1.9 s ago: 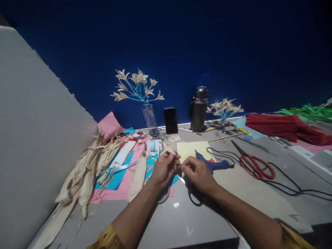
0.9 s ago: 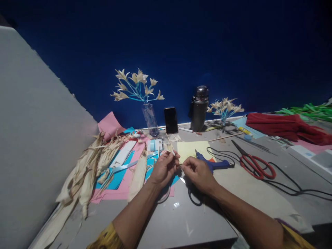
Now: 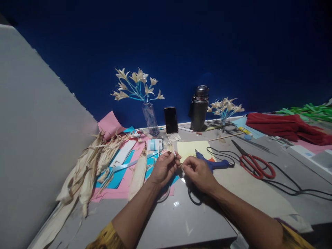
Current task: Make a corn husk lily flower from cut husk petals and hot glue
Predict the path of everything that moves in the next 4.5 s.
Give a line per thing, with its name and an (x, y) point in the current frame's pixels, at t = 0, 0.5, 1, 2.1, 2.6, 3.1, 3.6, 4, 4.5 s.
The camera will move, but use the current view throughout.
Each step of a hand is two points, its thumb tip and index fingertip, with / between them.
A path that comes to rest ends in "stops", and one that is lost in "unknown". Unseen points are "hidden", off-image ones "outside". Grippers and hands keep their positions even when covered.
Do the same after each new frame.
left hand: (176, 153)/(176, 155) (178, 154)/(178, 157) (180, 155)/(179, 157) (180, 156)/(182, 160) (179, 154)/(182, 155) stops
right hand: (184, 167)/(186, 171) (184, 167)/(187, 171) (184, 167)/(186, 171) (186, 162)/(186, 167) (187, 162)/(186, 167) (189, 163)/(187, 167) (188, 163)/(185, 166) (185, 162)/(185, 168) (186, 162)/(185, 168)

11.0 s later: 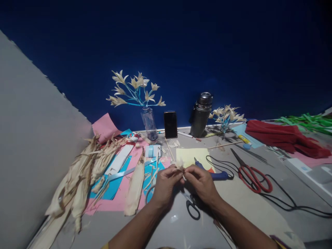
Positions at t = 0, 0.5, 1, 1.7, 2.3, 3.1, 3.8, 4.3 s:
corn husk lily flower on wire stem: (179, 167) (183, 174) (181, 174) (182, 176) (184, 178) (148, 163) (163, 172) (189, 188)
left hand: (184, 172)/(183, 180) (183, 178)/(186, 181) (178, 177)/(183, 180) (178, 177)/(182, 181) (183, 180)/(189, 180) (161, 167)/(159, 168) (172, 178)/(174, 183) (184, 196)/(186, 207)
right hand: (185, 173)/(185, 180) (187, 176)/(184, 179) (185, 176)/(182, 180) (185, 176)/(180, 180) (189, 175)/(183, 179) (181, 182)/(178, 186) (183, 205)/(180, 208) (190, 196)/(191, 197)

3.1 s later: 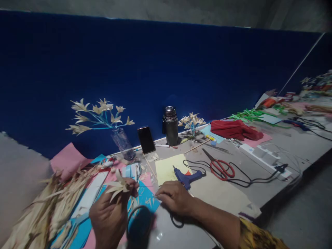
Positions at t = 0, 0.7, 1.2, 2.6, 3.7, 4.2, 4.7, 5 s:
corn husk lily flower on wire stem: (119, 186) (136, 191) (162, 198) (163, 195) (157, 211) (188, 170) (182, 149) (176, 162)
left hand: (132, 186)/(132, 188) (145, 193)/(148, 198) (159, 208)/(162, 218) (157, 213)/(159, 220) unknown
right hand: (159, 195)/(157, 201) (162, 218)/(159, 223) (162, 205)/(165, 206) (154, 206)/(157, 209) (157, 212)/(151, 218) (186, 170)/(186, 177) (181, 163)/(182, 166) (174, 173)/(177, 176)

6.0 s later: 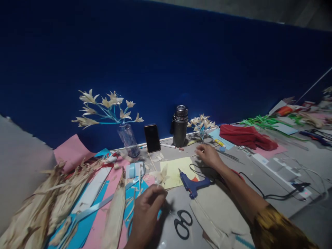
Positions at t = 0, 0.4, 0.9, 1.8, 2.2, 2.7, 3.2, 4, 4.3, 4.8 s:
corn husk lily flower on wire stem: (161, 176) (153, 176) (149, 196) (134, 193) (139, 191) (145, 196) (161, 203) (130, 180) (142, 178) (187, 175)
corn husk lily flower on wire stem: (192, 142) (191, 142) (164, 168) (126, 183) (142, 176) (150, 177) (167, 204) (201, 163) (211, 167) (193, 175)
left hand: (164, 195)/(164, 200) (158, 190)/(157, 196) (155, 198)/(157, 202) (144, 208)/(143, 210) (151, 212)/(149, 213) (151, 207)/(153, 208) (151, 213)/(154, 216) (145, 207)/(141, 209) (145, 217)/(141, 217) (191, 213)/(186, 216)
right hand: (196, 153)/(195, 155) (197, 142)/(198, 146) (165, 199)/(162, 206) (153, 214)/(154, 219) (157, 212)/(158, 216) (161, 206)/(162, 209) (159, 207)/(160, 213) (192, 181)/(192, 185) (216, 185)/(218, 189) (186, 202)/(189, 204)

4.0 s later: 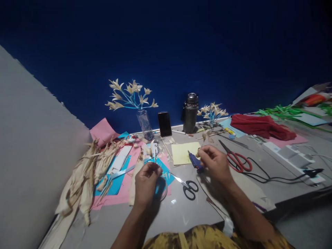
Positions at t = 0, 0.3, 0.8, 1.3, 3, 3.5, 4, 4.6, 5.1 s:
corn husk lily flower on wire stem: (148, 152) (157, 152) (195, 152) (189, 155) (263, 120) (211, 131) (201, 135) stops
corn husk lily flower on wire stem: (207, 138) (217, 145) (199, 150) (192, 153) (272, 124) (209, 137) stops
left hand: (160, 169)/(157, 171) (160, 176)/(157, 177) (196, 176)/(192, 179) (187, 174)/(185, 177) unknown
right hand: (199, 153)/(199, 157) (220, 160)/(222, 164) (192, 169)/(195, 172) (189, 167)/(190, 170) (241, 137)/(241, 141) (216, 140)/(223, 142) (210, 134)/(213, 140) (171, 190)/(165, 202) unknown

